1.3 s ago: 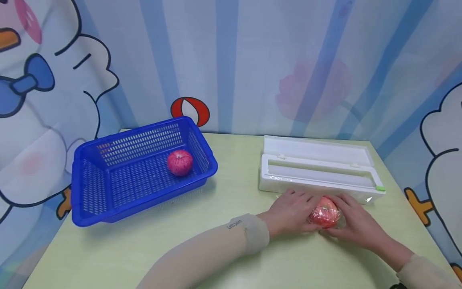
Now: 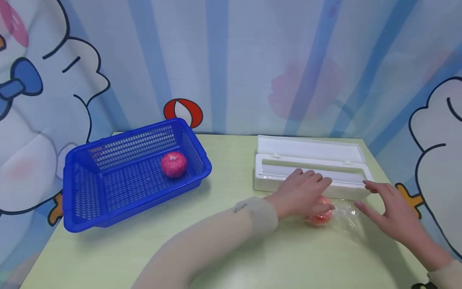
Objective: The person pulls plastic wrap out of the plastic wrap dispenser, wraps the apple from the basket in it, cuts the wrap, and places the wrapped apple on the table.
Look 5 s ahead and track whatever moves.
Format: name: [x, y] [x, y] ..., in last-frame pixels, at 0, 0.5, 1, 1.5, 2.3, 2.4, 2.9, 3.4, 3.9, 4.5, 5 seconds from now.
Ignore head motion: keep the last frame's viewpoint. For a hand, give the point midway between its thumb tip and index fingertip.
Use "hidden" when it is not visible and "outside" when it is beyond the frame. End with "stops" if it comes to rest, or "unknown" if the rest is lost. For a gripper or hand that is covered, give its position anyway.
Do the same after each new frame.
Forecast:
left hand: [320, 194] [349, 181] [355, 178] [357, 180] [359, 184] [360, 184] [361, 183] [360, 182] [340, 176] [307, 173] [284, 171]
right hand: [349, 190] [359, 180] [354, 177] [354, 178] [353, 181] [353, 183] [355, 182] [355, 181] [352, 178] stops

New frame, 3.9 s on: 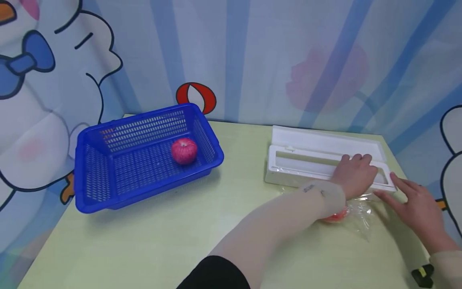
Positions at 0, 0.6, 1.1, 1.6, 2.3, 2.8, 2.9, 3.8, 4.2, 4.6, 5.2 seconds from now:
left hand: [359, 175] [323, 170] [298, 166] [289, 165] [281, 164] [276, 163] [275, 163] [287, 169] [287, 170] [287, 172] [286, 178]
right hand: [372, 178] [371, 178] [370, 178] [370, 178] [370, 178] [370, 178] [370, 178] [369, 178] [367, 183] [367, 192] [369, 201]

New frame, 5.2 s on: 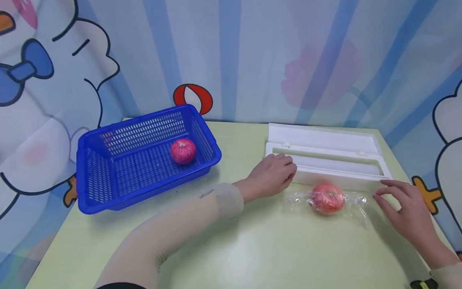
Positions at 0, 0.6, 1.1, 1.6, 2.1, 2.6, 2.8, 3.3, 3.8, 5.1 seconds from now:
red apple in clear plastic wrap: [327, 198] [327, 198] [327, 198] [328, 199] [329, 199] [329, 201] [326, 204] [300, 200] [277, 192] [269, 180]
left hand: [284, 174] [284, 184] [285, 191] [317, 190] [320, 194] [319, 196] [315, 200] [292, 197] [271, 191] [262, 178]
right hand: [366, 193] [361, 203] [359, 203] [335, 194] [330, 197] [329, 199] [325, 201] [301, 196] [278, 185] [290, 171]

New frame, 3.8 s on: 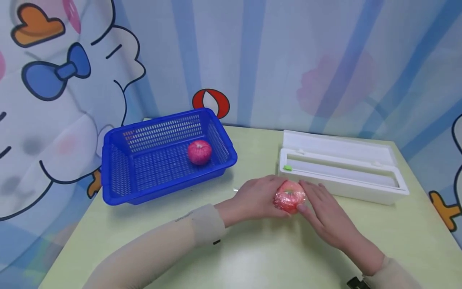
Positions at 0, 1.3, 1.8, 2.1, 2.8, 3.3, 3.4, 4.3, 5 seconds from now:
red apple in clear plastic wrap: [289, 197] [282, 184] [282, 184] [281, 185] [279, 183] [281, 181] [281, 181] [280, 184] [282, 185]
left hand: [284, 195] [276, 181] stops
right hand: [292, 189] [305, 175] [307, 177] [304, 177] [300, 177] [303, 175] [304, 174] [297, 177] [288, 176]

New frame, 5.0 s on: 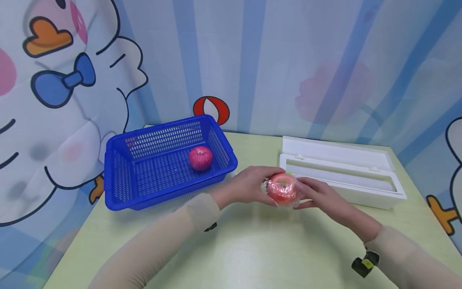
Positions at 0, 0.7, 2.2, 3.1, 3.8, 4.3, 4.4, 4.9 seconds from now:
red apple in clear plastic wrap: [282, 189] [290, 188] [290, 181] [286, 186] [277, 187] [272, 185] [272, 185] [276, 182]
left hand: [277, 185] [280, 181] [269, 164] [270, 173] [270, 174] [265, 173] [265, 173] [264, 168]
right hand: [288, 181] [291, 178] [293, 174] [289, 177] [280, 178] [279, 176] [277, 178] [275, 179]

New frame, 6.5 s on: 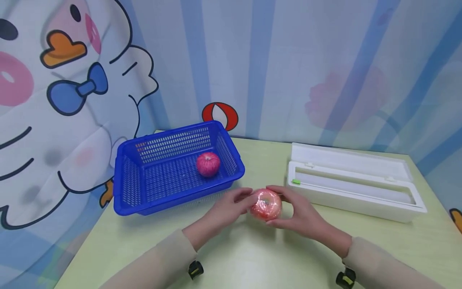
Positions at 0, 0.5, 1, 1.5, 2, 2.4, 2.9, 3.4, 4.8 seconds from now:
red apple in clear plastic wrap: [266, 206] [231, 213] [207, 227] [202, 230] stops
left hand: [255, 190] [226, 201] [204, 213] [200, 216] [195, 211] [217, 202] [271, 192] [299, 181] [306, 186]
right hand: [263, 201] [231, 207] [210, 220] [205, 223] [217, 219] [247, 212] [287, 204] [324, 197] [375, 199]

